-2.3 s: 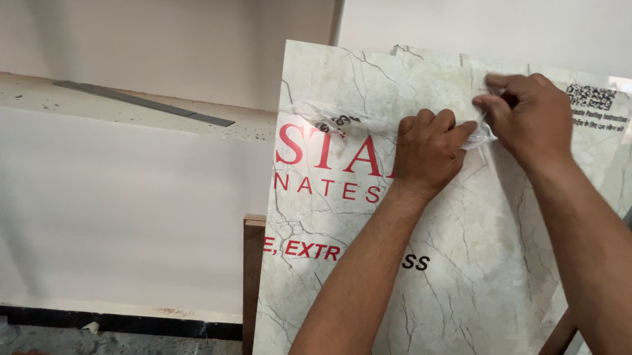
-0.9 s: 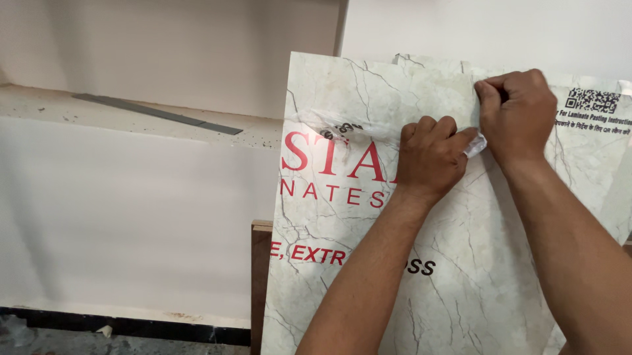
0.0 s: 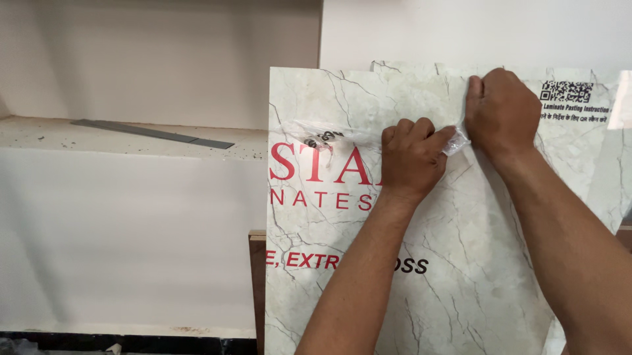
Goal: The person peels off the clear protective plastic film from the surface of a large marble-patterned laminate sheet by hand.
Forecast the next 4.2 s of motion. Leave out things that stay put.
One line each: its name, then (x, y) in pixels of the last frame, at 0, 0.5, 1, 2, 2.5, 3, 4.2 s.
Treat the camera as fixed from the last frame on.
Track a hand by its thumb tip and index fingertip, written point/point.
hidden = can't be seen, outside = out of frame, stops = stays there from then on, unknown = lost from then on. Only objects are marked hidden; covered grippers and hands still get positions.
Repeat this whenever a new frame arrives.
clear protective plastic film: (420, 143) (422, 138) (433, 133) (460, 126) (446, 129) (444, 133) (444, 134)
left hand: (438, 148)/(453, 130) (454, 144)/(447, 113) (476, 110)/(480, 91) (482, 127)/(502, 98) (480, 123)/(499, 107) (485, 123)/(499, 111) (483, 127)/(500, 113)
right hand: (474, 82)/(485, 97) (507, 101)/(502, 124) (498, 116)/(497, 127) (542, 120)/(543, 104) (490, 97)/(521, 124) (512, 92)/(526, 102) (560, 76)/(557, 83)

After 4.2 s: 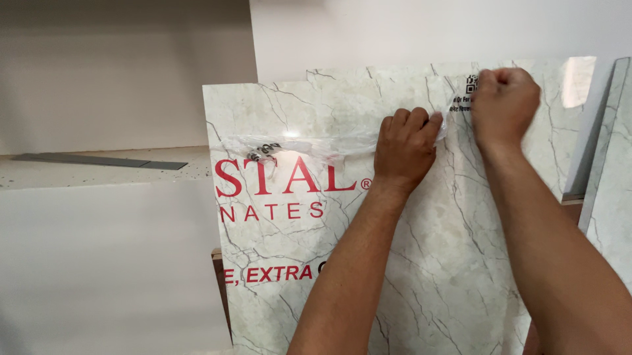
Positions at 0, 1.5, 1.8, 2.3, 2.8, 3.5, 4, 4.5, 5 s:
marble-patterned laminate sheet: (373, 229) (373, 229) (373, 229) (365, 223) (365, 226) (364, 232) stops
right hand: (487, 74)/(486, 81) (453, 80)/(461, 78) (459, 78)/(464, 79) (447, 71)/(454, 70) (455, 75)/(457, 67) (439, 84)/(458, 86) (451, 82)/(461, 82) (456, 82)/(461, 83) (459, 78)/(460, 78)

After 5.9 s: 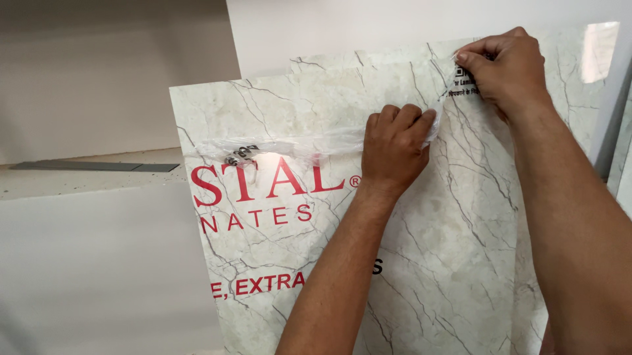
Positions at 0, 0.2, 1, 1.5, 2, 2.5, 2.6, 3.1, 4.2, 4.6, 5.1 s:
clear protective plastic film: (385, 133) (383, 134) (386, 137) (387, 137) (391, 136) (409, 116) (408, 118) (418, 126) (413, 123) (412, 114) (414, 114)
left hand: (423, 131)/(433, 111) (422, 133)/(432, 112) (424, 135)/(438, 112) (424, 134)/(439, 112) (452, 129)/(427, 81) (465, 85)/(463, 87) (468, 86)/(466, 84) (473, 100)/(478, 77) (475, 94)/(480, 77) (476, 90)/(482, 79) (476, 95)/(484, 81)
right hand: (457, 55)/(461, 55) (473, 53)/(466, 56) (481, 66)/(482, 66) (483, 67)/(477, 66) (500, 80)/(499, 82) (474, 79)/(471, 59) (480, 71)/(474, 63) (505, 101)/(499, 92) (520, 76)/(520, 66) (481, 55)/(492, 52) (496, 42)/(493, 43)

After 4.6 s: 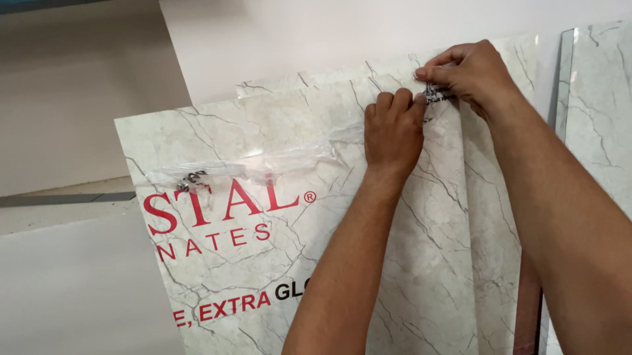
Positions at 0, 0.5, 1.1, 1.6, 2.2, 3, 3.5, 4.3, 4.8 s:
left hand: (417, 108)/(421, 98) (417, 113)/(423, 100) (420, 113)/(424, 101) (421, 112)/(425, 101) (421, 111)/(423, 93) (420, 83)/(418, 86) (429, 100)/(414, 76) (435, 79)/(430, 85) (435, 78)/(427, 83)
right hand: (419, 77)/(429, 74) (430, 65)/(428, 66) (431, 65)/(429, 67) (435, 66)/(435, 68) (465, 59)/(438, 66) (450, 104)/(448, 88) (449, 106)/(450, 91) (449, 112)/(459, 89) (456, 115)/(462, 87)

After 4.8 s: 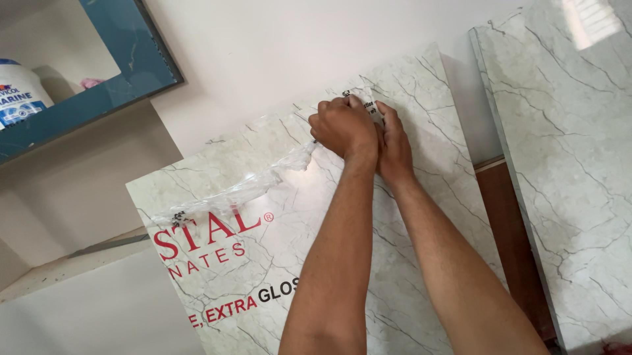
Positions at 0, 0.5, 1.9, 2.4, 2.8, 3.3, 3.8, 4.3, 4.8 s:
left hand: (351, 100)/(348, 105) (363, 103)/(334, 97) (349, 90)/(338, 98) (353, 83)/(344, 95) (361, 81)/(345, 101) (356, 87)/(346, 98) (358, 79)/(340, 106) (365, 78)/(341, 104) (371, 84)/(341, 100)

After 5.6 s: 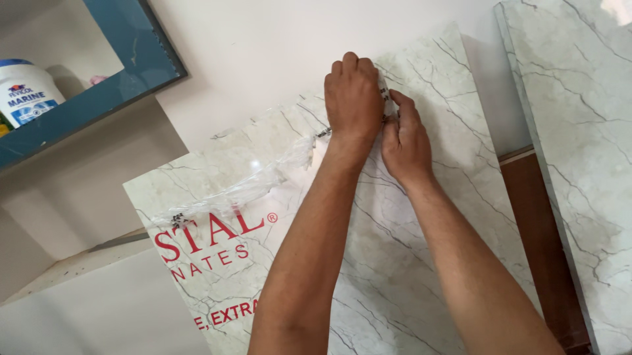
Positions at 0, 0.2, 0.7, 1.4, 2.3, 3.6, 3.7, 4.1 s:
clear protective plastic film: (321, 143) (323, 143) (315, 151) (324, 145) (333, 134) (330, 138) (333, 137) (333, 143)
marble-patterned laminate sheet: (297, 244) (297, 246) (295, 249) (294, 246) (285, 240) (287, 239) (287, 241) (288, 246)
left hand: (371, 75)/(370, 79) (382, 74)/(380, 78) (370, 79)/(373, 84) (329, 81)/(315, 97) (333, 73)/(319, 105) (334, 73)/(322, 106) stops
right hand: (393, 121)/(391, 93) (389, 121)/(388, 94) (386, 123)/(388, 95) (386, 120)/(394, 94) (379, 77)/(385, 74) (382, 115)/(384, 85) (379, 110)/(378, 88) (388, 122)/(383, 119)

